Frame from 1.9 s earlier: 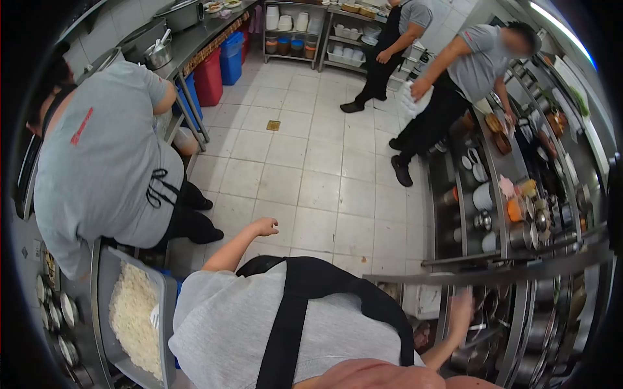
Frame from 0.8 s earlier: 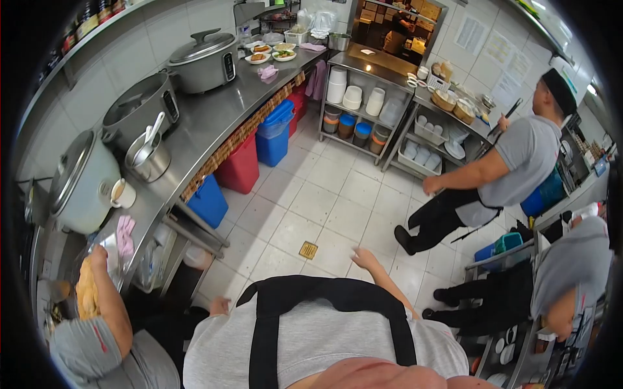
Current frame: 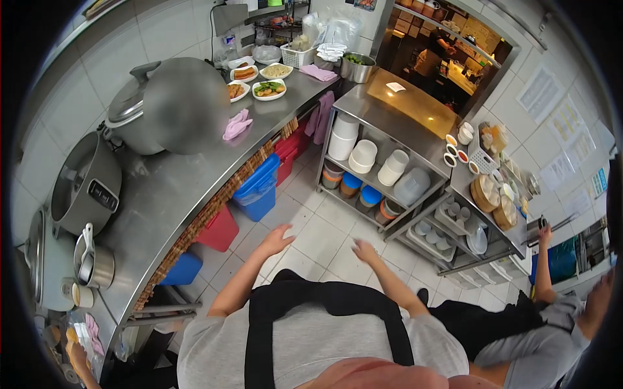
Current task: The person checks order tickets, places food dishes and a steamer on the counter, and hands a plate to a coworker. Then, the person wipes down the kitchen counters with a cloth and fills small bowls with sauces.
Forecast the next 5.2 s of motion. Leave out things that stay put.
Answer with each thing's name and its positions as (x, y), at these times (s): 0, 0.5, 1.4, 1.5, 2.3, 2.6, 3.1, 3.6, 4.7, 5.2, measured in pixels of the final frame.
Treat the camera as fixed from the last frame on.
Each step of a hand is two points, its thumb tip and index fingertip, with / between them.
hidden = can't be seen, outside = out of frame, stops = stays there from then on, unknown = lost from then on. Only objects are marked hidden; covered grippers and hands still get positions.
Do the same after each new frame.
crumpled pink cloth: (237, 124) (237, 124) (302, 96) (304, 86) (309, 78) (299, 90) (295, 92) (296, 95) (393, 117) (343, 100)
white dish of green vegetables and meat: (269, 89) (269, 89) (269, 89) (269, 89) (269, 89) (269, 89) (268, 90) (269, 90) (378, 100) (377, 101)
left hand: (293, 239)/(290, 225) (317, 105)/(316, 98) (295, 85)/(300, 89) (294, 78)/(299, 80) (297, 83)/(294, 89) (253, 106)/(254, 111) (255, 98)/(254, 96) (258, 96)/(255, 95) (367, 95)/(365, 94) (345, 90)/(343, 85)
right hand: (350, 249)/(353, 240) (321, 99)/(306, 103) (305, 88)/(300, 88) (311, 74)/(308, 77) (318, 65)/(318, 64) (293, 72)/(295, 72) (285, 81)/(280, 82) (302, 93)/(299, 88) (398, 117)/(399, 109) (348, 86)/(347, 85)

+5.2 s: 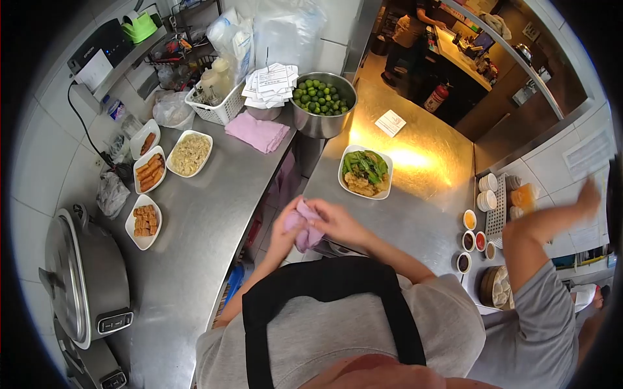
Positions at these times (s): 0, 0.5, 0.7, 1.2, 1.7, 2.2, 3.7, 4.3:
crumpled pink cloth: (305, 226) (200, 247) (187, 255) stops
white paper order ticket: (390, 123) (382, 126) (341, 120) (299, 142) (285, 140) hidden hidden hidden
left hand: (305, 221)/(300, 198) (205, 246)/(183, 234) (301, 188)/(288, 163) unknown
right hand: (309, 221)/(306, 209) (389, 124)/(388, 121) (349, 112)/(347, 112) (332, 141)/(330, 115) (315, 143)/(300, 134) unknown

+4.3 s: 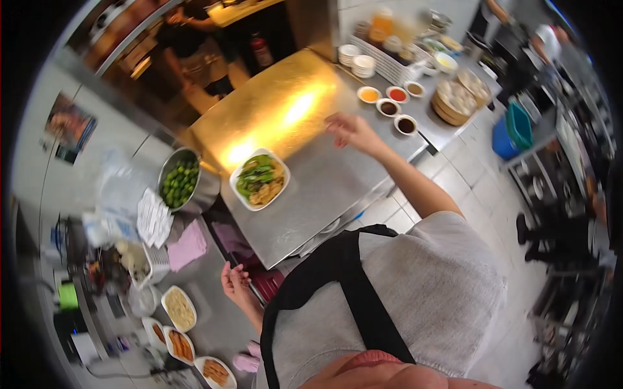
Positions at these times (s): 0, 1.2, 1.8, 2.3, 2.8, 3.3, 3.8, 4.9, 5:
round white plate: hidden hidden (491, 164) (412, 168) (336, 176) (324, 174) (323, 174) (317, 142) (318, 141)
left hand: (232, 270)/(228, 263) (406, 182)/(400, 177) (400, 180)/(397, 173) (393, 171)/(388, 162) (317, 196)/(315, 192) (312, 195)/(309, 194) (313, 194)/(312, 194) (313, 161)/(297, 156) (310, 167)/(295, 161)
right hand: (333, 130)/(326, 122) (457, 112)/(461, 112) (504, 174)/(507, 169) (431, 149)/(426, 132) (320, 138)/(323, 143) (312, 143)/(316, 145) (311, 141)/(315, 144) (476, 151)/(472, 149) (481, 141)/(477, 140)

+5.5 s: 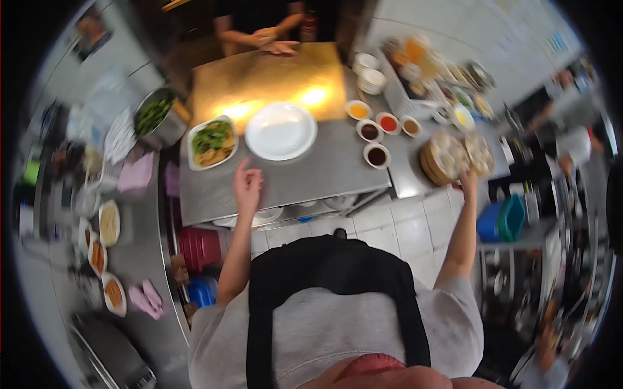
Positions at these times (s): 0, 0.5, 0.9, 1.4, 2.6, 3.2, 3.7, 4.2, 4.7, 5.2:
bamboo steamer of dumplings: (444, 159) (394, 114) (279, 119) stops
squeeze bottle of dark sauce: (426, 87) (426, 87) (426, 87) (426, 87) (386, 78) (306, 114) (284, 117) (297, 95) (328, 98) (452, 88)
right hand: (460, 170)/(460, 169) (430, 116)/(428, 103) (308, 109)/(308, 99) (435, 97)/(444, 92) (376, 70)/(382, 57) (312, 123)/(306, 105) (293, 126)/(286, 110) (305, 102)/(300, 87) (325, 113)/(328, 98) (449, 79)/(463, 78)

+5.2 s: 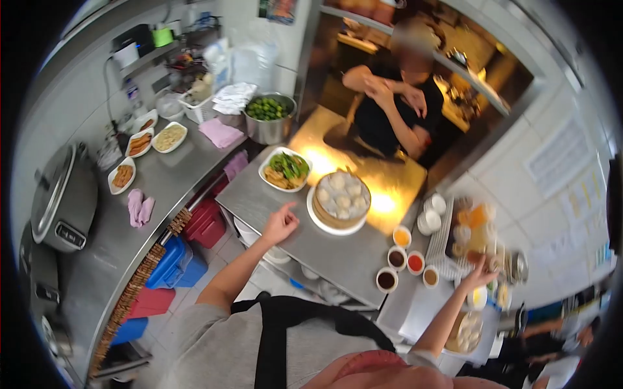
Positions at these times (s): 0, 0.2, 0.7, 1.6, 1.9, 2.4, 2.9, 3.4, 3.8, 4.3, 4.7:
squeeze bottle of dark sauce: (484, 264) (470, 263) hidden hidden hidden hidden hidden hidden hidden hidden hidden
white dish of spring rolls: (140, 144) (140, 144) (140, 144) (140, 144) (139, 143) (139, 140) (161, 129) (241, 204) (263, 199) (278, 183) (278, 183)
left hand: (295, 220)/(294, 203) (296, 221)/(295, 203) (237, 184)/(241, 174) (163, 155)/(159, 160) (147, 146)/(142, 154) (142, 146)/(140, 148) (150, 147)/(153, 142) (218, 212)/(232, 202) (241, 204)/(255, 193) (250, 184)/(258, 180) (198, 167)/(195, 162)
right hand: (486, 255)/(498, 260) (464, 259)/(483, 263) (384, 229)/(390, 222) (361, 228)/(367, 226) (362, 228)/(369, 226) (360, 228)/(366, 226) (359, 228)/(366, 225) (356, 236)/(366, 228) (355, 236)/(364, 227) (358, 235)/(366, 228) (324, 65)/(328, 48)

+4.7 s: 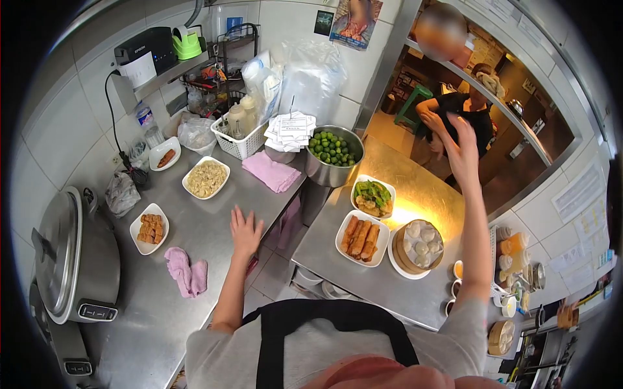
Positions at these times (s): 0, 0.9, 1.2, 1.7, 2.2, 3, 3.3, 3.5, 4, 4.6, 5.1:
white paper order ticket: hidden hidden (267, 236) (377, 301) (408, 279) (409, 291) (408, 301) (393, 321) (315, 284) (258, 242) (228, 232)
white dish of fried pieces: (150, 229) (150, 229) (150, 229) (151, 221) (352, 203) (425, 217) stops
left hand: (262, 221)/(253, 213) (263, 222)/(239, 204) (144, 248)/(149, 240) (146, 245)/(147, 237) (325, 217)/(329, 211) (415, 222)/(417, 222) (415, 217)/(407, 212) (403, 230)/(404, 224) (305, 273)/(321, 267) (255, 241)/(244, 221) (225, 242)/(222, 224)
right hand: (448, 134)/(454, 117) (304, 110)/(287, 86) (287, 259)/(282, 233) (391, 297)/(393, 292) (420, 272)/(417, 275) (416, 289)/(414, 296) (416, 294)/(414, 298) (405, 314)/(405, 312) (331, 304)/(329, 301) (292, 266)/(290, 258) (309, 183)/(308, 174)

